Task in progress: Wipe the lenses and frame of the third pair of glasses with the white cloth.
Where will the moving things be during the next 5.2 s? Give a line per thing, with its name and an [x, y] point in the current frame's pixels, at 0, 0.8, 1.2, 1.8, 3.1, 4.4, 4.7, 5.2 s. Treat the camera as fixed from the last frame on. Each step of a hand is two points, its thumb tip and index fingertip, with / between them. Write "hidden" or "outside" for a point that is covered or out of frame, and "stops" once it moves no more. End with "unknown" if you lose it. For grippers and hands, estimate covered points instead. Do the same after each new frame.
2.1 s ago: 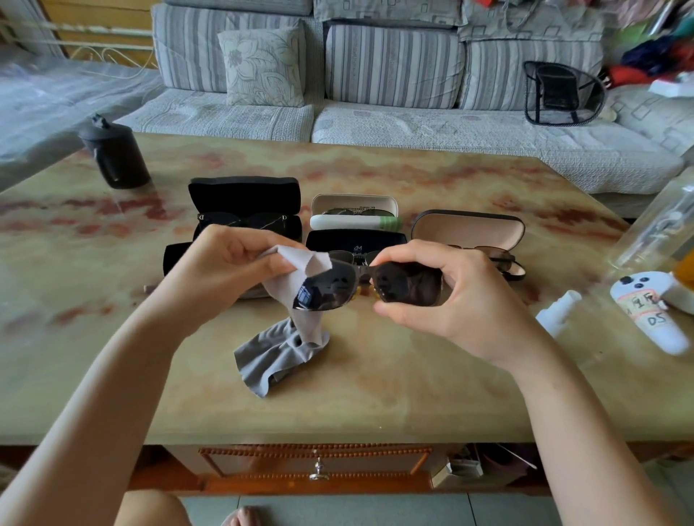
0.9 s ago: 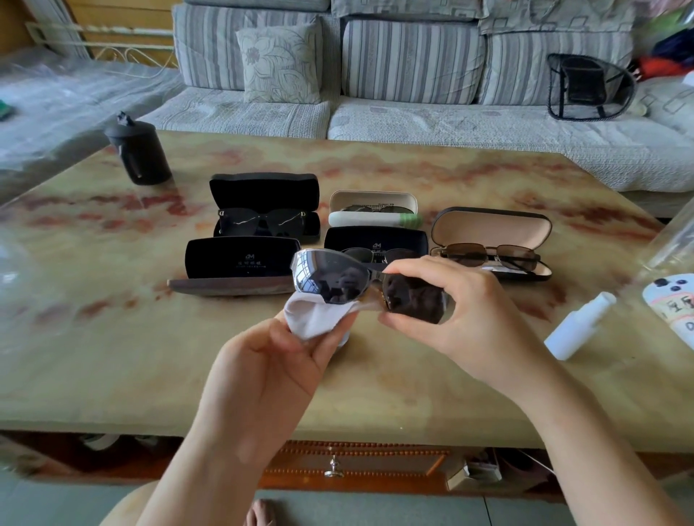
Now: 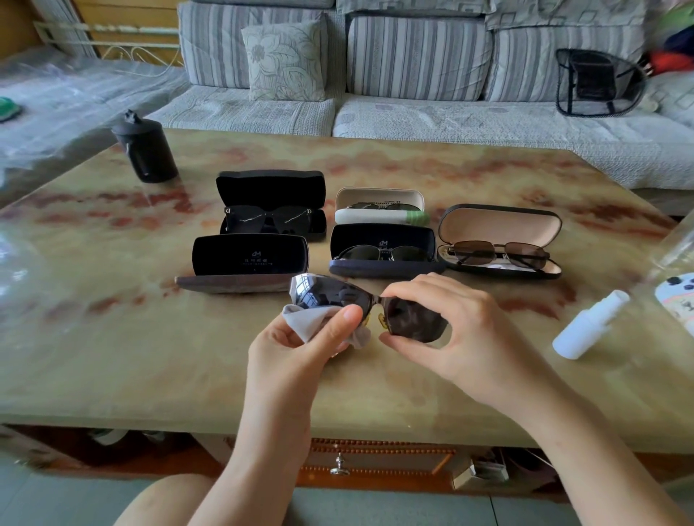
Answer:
metal-framed dark sunglasses: [374, 305] [375, 308] [380, 308] [408, 300] [384, 220] [383, 259] [383, 267] [363, 261]
white cleaning cloth: [314, 322] [282, 321] [247, 267] [369, 305] [435, 276] [429, 266] [445, 273] [449, 294]
left hand: [364, 315]/[362, 316] [312, 295]/[305, 352] [281, 251]/[287, 260] [409, 308]/[386, 310] [374, 204]/[401, 214] [380, 258]/[395, 253] [378, 266]/[394, 265] [358, 257]/[377, 256]
right hand: [382, 335]/[378, 298] [386, 344]/[375, 300] [389, 349]/[380, 305] [386, 332]/[381, 264] [444, 249]/[441, 256] [442, 251]/[432, 249] [463, 231]/[456, 270] [454, 269]/[452, 275]

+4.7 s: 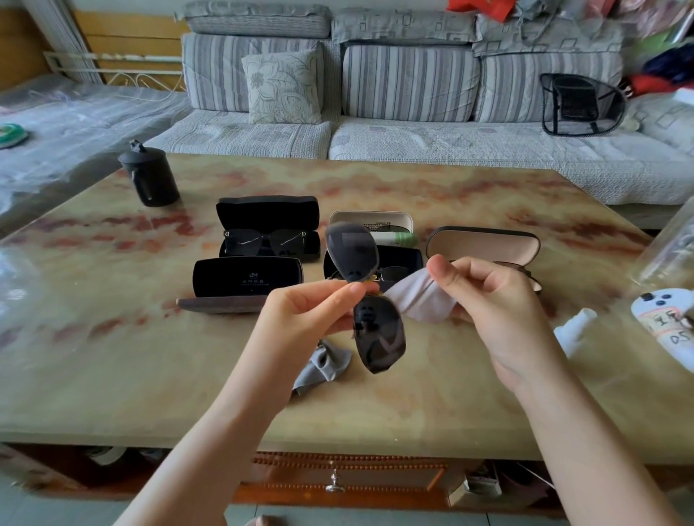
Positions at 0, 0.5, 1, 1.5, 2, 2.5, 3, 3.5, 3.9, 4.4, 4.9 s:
metal-framed dark sunglasses: [367, 291] [349, 286] [365, 300] [364, 299] [359, 293] [367, 285] [367, 285] [346, 289] [356, 289] [354, 295] [324, 287]
white cleaning cloth: [421, 296] [428, 314] [434, 343] [400, 337] [371, 338] [380, 338] [389, 327] [373, 340] [375, 336] [369, 334] [368, 338]
left hand: [361, 291]/[377, 288] [343, 283]/[361, 281] [361, 296]/[378, 297] [364, 308]/[382, 305] [358, 307]/[377, 306] [365, 295]/[381, 295] [354, 330]/[365, 326] [343, 299]/[366, 313] [352, 317]/[368, 297] [352, 307]/[366, 293] [315, 298]/[344, 283]
right hand: [435, 260]/[432, 294] [433, 291]/[430, 298] [389, 307]/[430, 325] [375, 305]/[385, 322] [418, 270]/[384, 310] [365, 332]/[359, 333] [376, 304]/[368, 322] [351, 334]/[352, 327] [359, 318]/[346, 315] [362, 297]/[340, 311] [344, 366]/[340, 336]

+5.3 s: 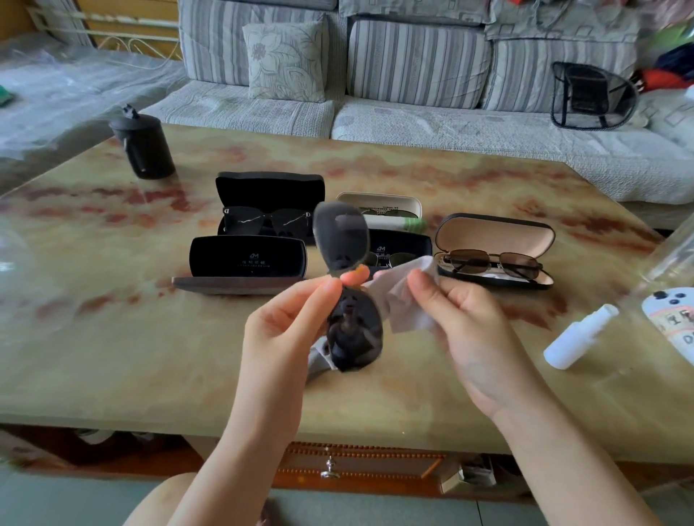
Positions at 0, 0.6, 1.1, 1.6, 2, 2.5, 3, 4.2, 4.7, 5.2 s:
metal-framed dark sunglasses: [347, 282] [380, 319] [392, 334] [399, 339] [395, 338] [384, 329] [387, 343] [384, 350] [379, 358] [387, 328]
white cleaning cloth: [406, 294] [401, 292] [426, 276] [448, 270] [447, 280] [457, 280] [396, 255] [462, 323] [414, 339] [462, 310]
left hand: [336, 290]/[365, 282] [369, 327]/[386, 319] [383, 342]/[406, 333] [391, 346]/[410, 338] [387, 348]/[408, 339] [372, 334]/[389, 340] [382, 326]/[386, 354] [377, 342]/[384, 363] [387, 343]/[392, 357] [382, 319]/[386, 339]
right hand: [411, 272]/[382, 296] [384, 291]/[381, 308] [413, 257]/[395, 293] [423, 250]/[421, 305] [416, 255]/[416, 314] [456, 269]/[445, 297] [413, 252]/[392, 252] [449, 322]/[430, 287] [380, 359]/[370, 320] [450, 320]/[436, 283]

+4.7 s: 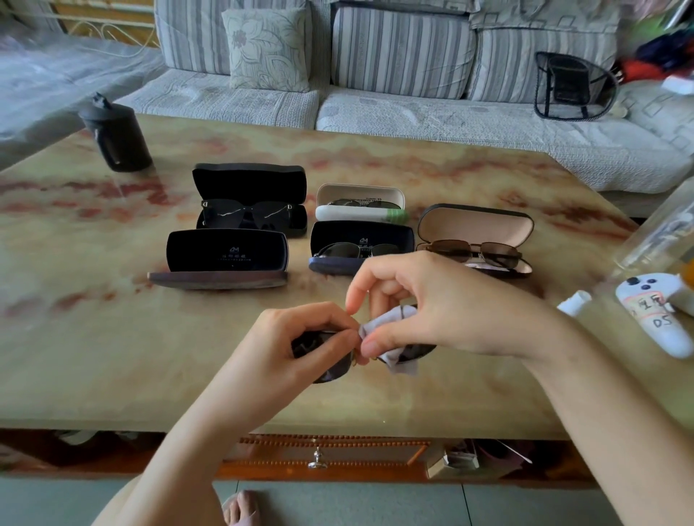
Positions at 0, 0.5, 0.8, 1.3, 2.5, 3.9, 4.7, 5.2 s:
metal-framed dark sunglasses: [356, 349] [362, 321] [372, 279] [377, 302] [361, 297] [338, 277] [300, 271] [222, 239]
white cleaning cloth: [390, 330] [437, 300] [455, 277] [412, 296] [446, 302] [417, 346] stops
left hand: [363, 334]/[369, 348] [357, 310]/[362, 330] [376, 348]/[363, 257] [370, 335]/[373, 271] [343, 335]/[348, 275] [313, 317]/[325, 247] [268, 311]/[269, 230] [194, 266]/[182, 211]
right hand: [356, 350]/[346, 312] [425, 309]/[412, 273] [460, 257]/[435, 234] [383, 308]/[376, 270] [437, 331]/[416, 277] [435, 269]/[404, 270] [380, 265]/[356, 271] [221, 234]/[219, 230]

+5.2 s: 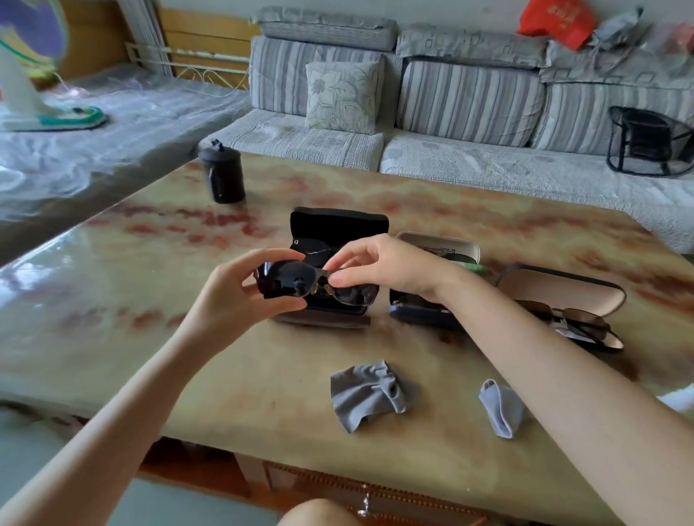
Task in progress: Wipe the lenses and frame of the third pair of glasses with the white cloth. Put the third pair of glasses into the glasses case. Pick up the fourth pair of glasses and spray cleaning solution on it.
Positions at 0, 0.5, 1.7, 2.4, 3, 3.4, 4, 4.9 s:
metal-framed dark sunglasses: [321, 282] [308, 285] [301, 300] stops
large black plastic sunglasses: [320, 252] [320, 252] [328, 252] [329, 243] [357, 226] [393, 235] [424, 270] [435, 292]
left hand: [301, 307]/[301, 259] [298, 284]/[294, 249] [313, 251]/[319, 230] [318, 261]/[320, 222] [345, 252]/[345, 205] [379, 261]/[379, 207] [411, 302]/[405, 244] [425, 335]/[393, 263]
right hand: [329, 281]/[325, 276] [318, 290]/[318, 283] [334, 252]/[335, 230] [333, 243]/[332, 238] [363, 225]/[356, 218] [402, 249]/[403, 220] [529, 296]/[479, 254] [544, 291]/[479, 286]

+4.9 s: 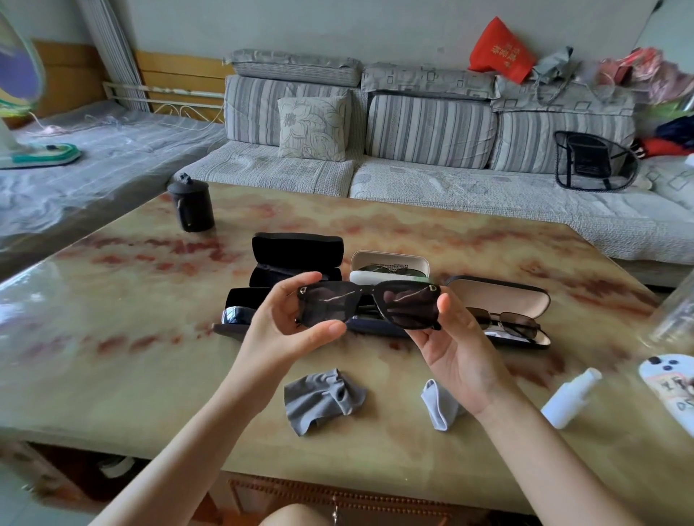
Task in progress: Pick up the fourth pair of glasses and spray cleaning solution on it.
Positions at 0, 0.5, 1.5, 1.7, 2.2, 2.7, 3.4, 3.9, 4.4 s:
large black plastic sunglasses: [368, 302] [364, 296] [359, 320] [374, 328] [403, 337] [413, 336] [405, 337] [410, 346] [412, 351]
small white spray bottle: [569, 399] [569, 399] [569, 399] [569, 399] [569, 397] [529, 377] [504, 367] [499, 379] [496, 385]
left hand: [347, 336]/[327, 278] [340, 329]/[322, 283] [342, 371]/[336, 296] [358, 377]/[354, 305] [386, 391]/[380, 313] [397, 387]/[389, 307] [388, 389]/[380, 309] [391, 398]/[385, 313] [394, 400]/[389, 318]
right hand: [436, 293]/[398, 293] [435, 292]/[410, 300] [404, 362]/[399, 295] [424, 364]/[416, 290] [549, 394]/[578, 369] [523, 358]/[513, 322] [471, 367]/[473, 318] [473, 383]/[468, 334] [470, 392]/[467, 338]

